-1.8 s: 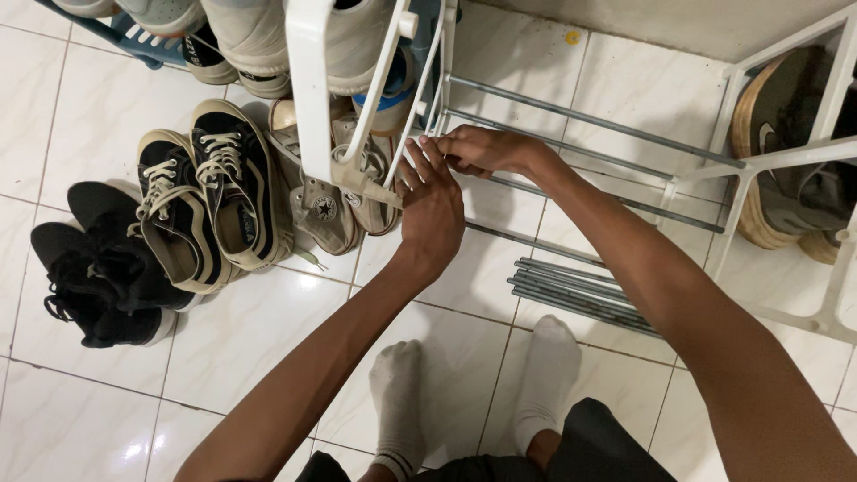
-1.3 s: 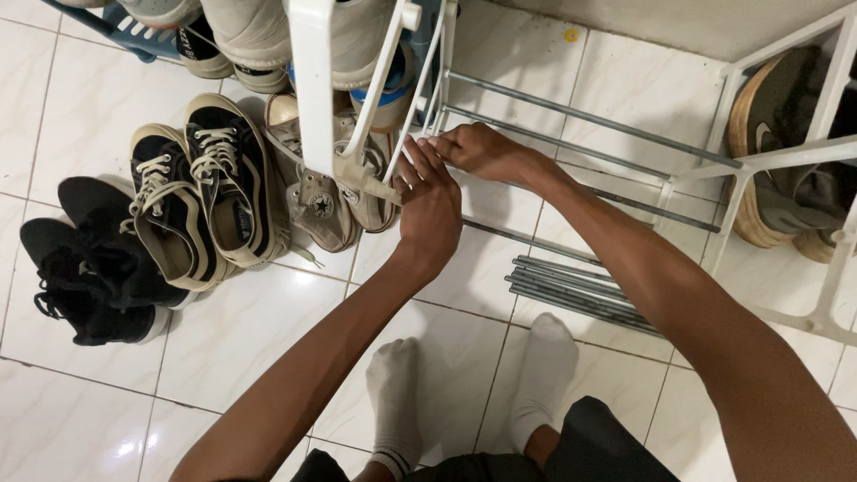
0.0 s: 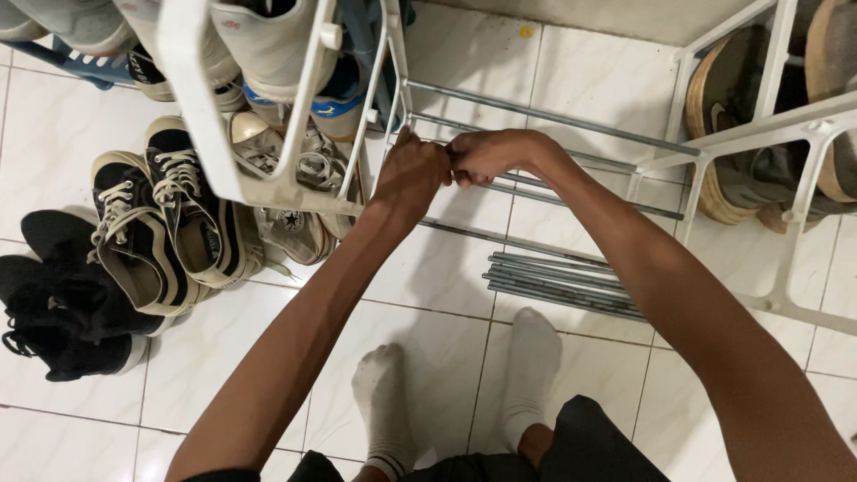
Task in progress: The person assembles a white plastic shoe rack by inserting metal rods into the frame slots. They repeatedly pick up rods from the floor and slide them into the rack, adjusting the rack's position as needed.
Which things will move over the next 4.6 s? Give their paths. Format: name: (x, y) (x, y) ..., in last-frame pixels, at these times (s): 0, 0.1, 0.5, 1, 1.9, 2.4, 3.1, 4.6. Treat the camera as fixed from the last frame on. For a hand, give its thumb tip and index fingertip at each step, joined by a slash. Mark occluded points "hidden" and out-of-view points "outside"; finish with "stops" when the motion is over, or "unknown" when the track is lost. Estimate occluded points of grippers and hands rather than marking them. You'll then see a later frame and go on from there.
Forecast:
single grey metal rod: (546, 182) (547, 181) (543, 178) (541, 178) (538, 172) (539, 170) (533, 167) (534, 180)
left hand: (435, 175)/(440, 184) (419, 176)/(426, 178) (428, 169)/(437, 163) (425, 173)/(434, 166) (433, 168)/(449, 131) (430, 170)/(437, 143) (429, 174)/(438, 155) (378, 182)/(375, 159)
right hand: (449, 170)/(453, 186) (454, 174)/(462, 179) (454, 168)/(455, 170) (460, 165)/(465, 168) (471, 166)/(472, 171) (480, 172)/(473, 159) (471, 164)/(472, 156) (401, 166)/(408, 156)

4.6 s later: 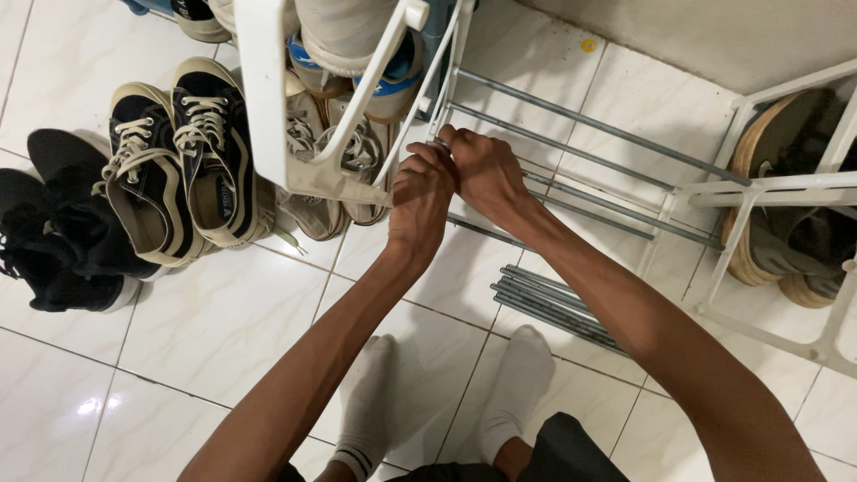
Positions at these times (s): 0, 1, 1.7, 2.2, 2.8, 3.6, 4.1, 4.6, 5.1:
left hand: (416, 170)/(417, 146) (424, 178)/(418, 136) (450, 166)/(455, 159) (453, 164)/(457, 157) (457, 165)/(461, 158) (470, 179)/(492, 175) (461, 170)/(468, 164) (458, 176)/(463, 174) (460, 171)/(465, 159)
right hand: (441, 157)/(450, 148) (446, 146)/(449, 147) (489, 167)/(485, 170) (487, 166)/(499, 164) (494, 180)/(483, 172) (486, 166)/(495, 188) (501, 170)/(496, 148) (495, 173)/(493, 171) (492, 172)/(494, 158)

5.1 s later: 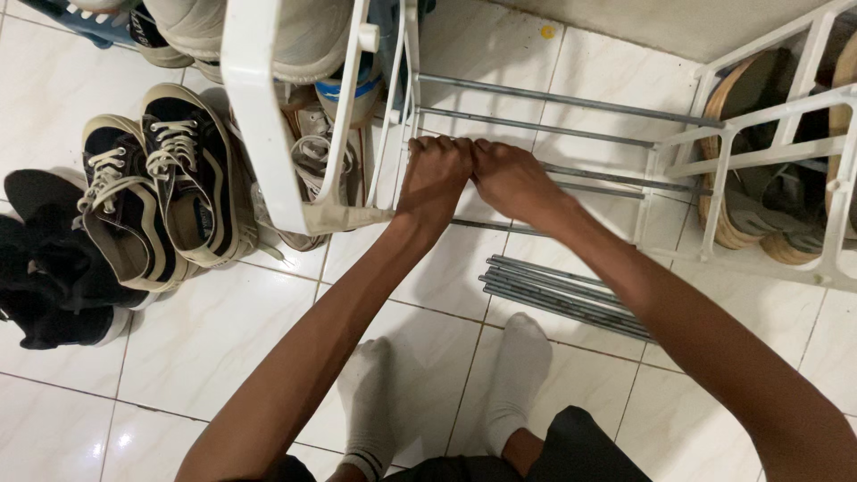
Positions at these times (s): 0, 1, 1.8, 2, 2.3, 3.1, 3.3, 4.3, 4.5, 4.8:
single grey metal rod: (557, 169) (554, 176) (550, 183) (549, 185) (548, 184) (547, 189) (546, 186) (544, 192) stops
left hand: (441, 169)/(445, 156) (437, 177)/(445, 139) (407, 202)/(400, 158) (400, 206)/(399, 163) (396, 203)/(395, 159) (394, 204)/(396, 157) (390, 205)/(392, 159) stops
right hand: (473, 168)/(474, 154) (468, 173)/(461, 156) (408, 155)/(413, 175) (404, 157)/(412, 171) (411, 160)/(422, 156) (401, 153)/(423, 169) (402, 152)/(410, 161) (401, 152)/(430, 176) (405, 155)/(442, 178) (407, 158)/(416, 166)

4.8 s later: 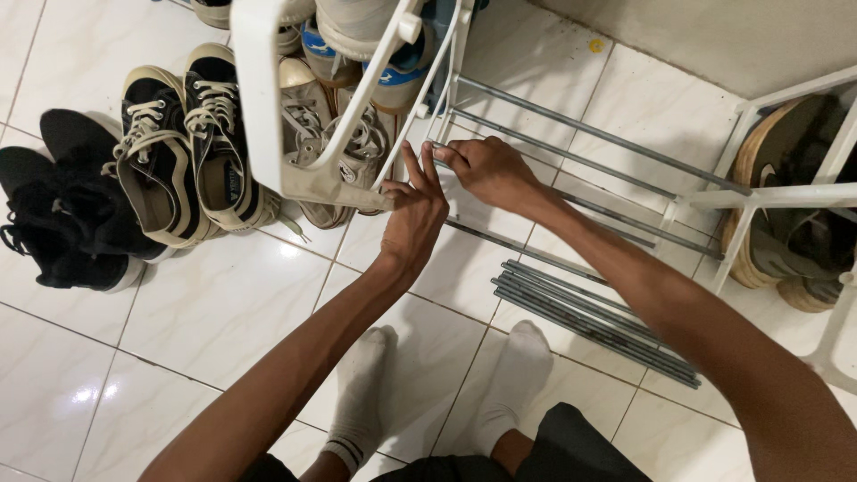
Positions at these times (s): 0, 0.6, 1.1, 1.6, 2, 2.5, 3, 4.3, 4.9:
single grey metal rod: (576, 199) (577, 197) (575, 198) (577, 189) (581, 191) (615, 206) (635, 212) (609, 213) (617, 214)
left hand: (415, 193)/(424, 154) (418, 195)/(430, 158) (417, 197)/(422, 160) (412, 194)/(417, 155) (444, 207)/(448, 163) (572, 210)/(599, 194) (663, 247)/(702, 241) (732, 253)/(734, 251) (737, 263)/(760, 252)
right hand: (440, 152)/(446, 162) (446, 157)/(457, 159) (439, 160)/(449, 178) (448, 136)/(451, 130) (468, 135)/(482, 139) (625, 200)/(629, 179) (730, 272)/(737, 256) (719, 294)/(754, 263) (708, 286)/(756, 265)

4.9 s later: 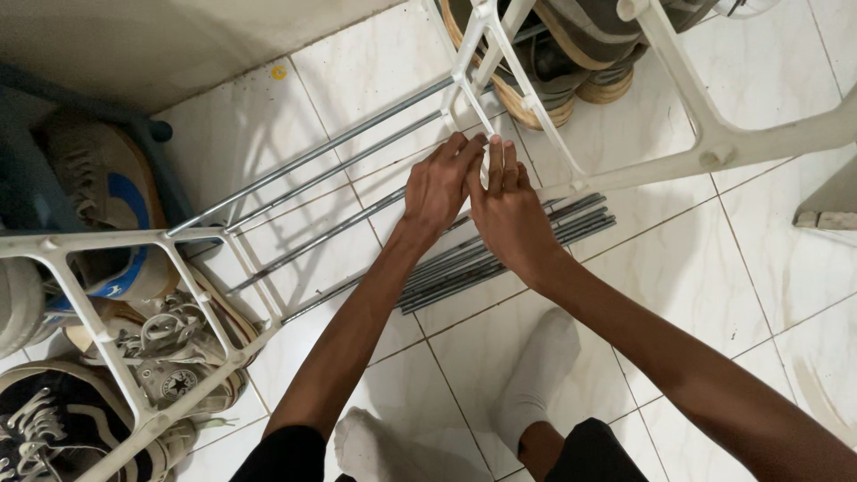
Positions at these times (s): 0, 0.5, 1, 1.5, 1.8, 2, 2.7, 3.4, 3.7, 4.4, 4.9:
white plastic shoe rack: (341, 170) (336, 173) (338, 169) (339, 170) (336, 172) (337, 173) (332, 167) (364, 179) stops
single grey metal rod: (356, 218) (360, 217) (349, 211) (361, 217) (363, 217) (353, 216) (353, 218) (394, 238) (489, 228) (549, 220) (526, 223)
left hand: (477, 159)/(481, 136) (472, 156)/(473, 142) (470, 149)/(476, 142) (469, 158)/(474, 141) (472, 159)/(472, 141) (467, 161)/(475, 140) (455, 148)/(456, 138) (528, 217)/(529, 206) (518, 230)/(521, 221) (527, 233)/(530, 223) (513, 241)/(511, 223)
right hand: (478, 196)/(483, 153) (494, 196)/(486, 167) (479, 200)/(488, 169) (468, 208)/(483, 178) (472, 206)/(480, 176) (466, 206)/(479, 160) (458, 180)/(475, 130) (560, 223)/(556, 209) (625, 215)/(627, 205) (600, 220)/(593, 206) (563, 222)/(552, 214)

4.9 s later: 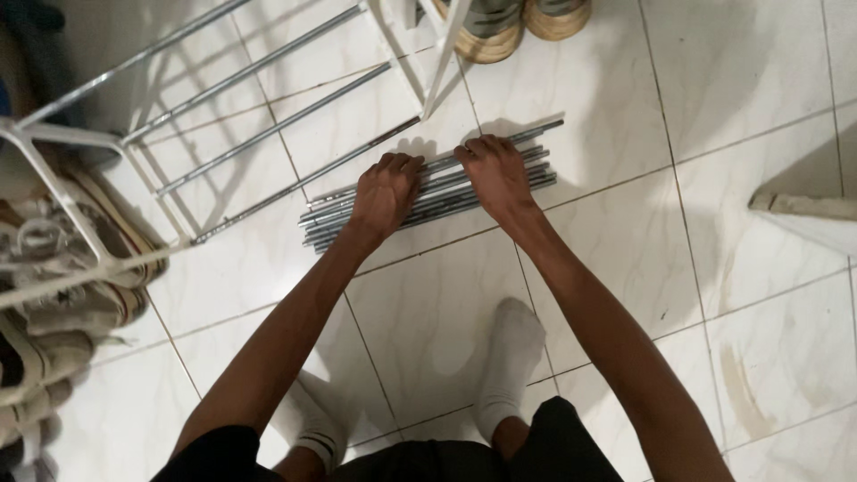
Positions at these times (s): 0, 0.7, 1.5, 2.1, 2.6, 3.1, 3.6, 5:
white plastic shoe rack: (244, 87) (244, 87) (244, 87) (244, 87) (244, 87) (244, 87) (244, 87) (230, 45)
bundle of grey metal rods: (428, 195) (439, 184) (512, 151) (562, 136) (583, 133) (582, 142) (557, 135) (557, 135)
left hand: (419, 181)/(419, 161) (444, 215)/(433, 167) (460, 193)/(460, 149) (460, 181)/(459, 143) (473, 177)/(476, 145) (459, 177)/(459, 139) (377, 150)/(369, 112) (183, 172)/(98, 111)
right hand: (478, 167)/(467, 157) (453, 212)/(453, 161) (488, 192)/(477, 145) (517, 166)/(520, 125) (495, 170)/(493, 137) (480, 179)/(482, 137) (399, 171)/(398, 143) (110, 82)/(88, 67)

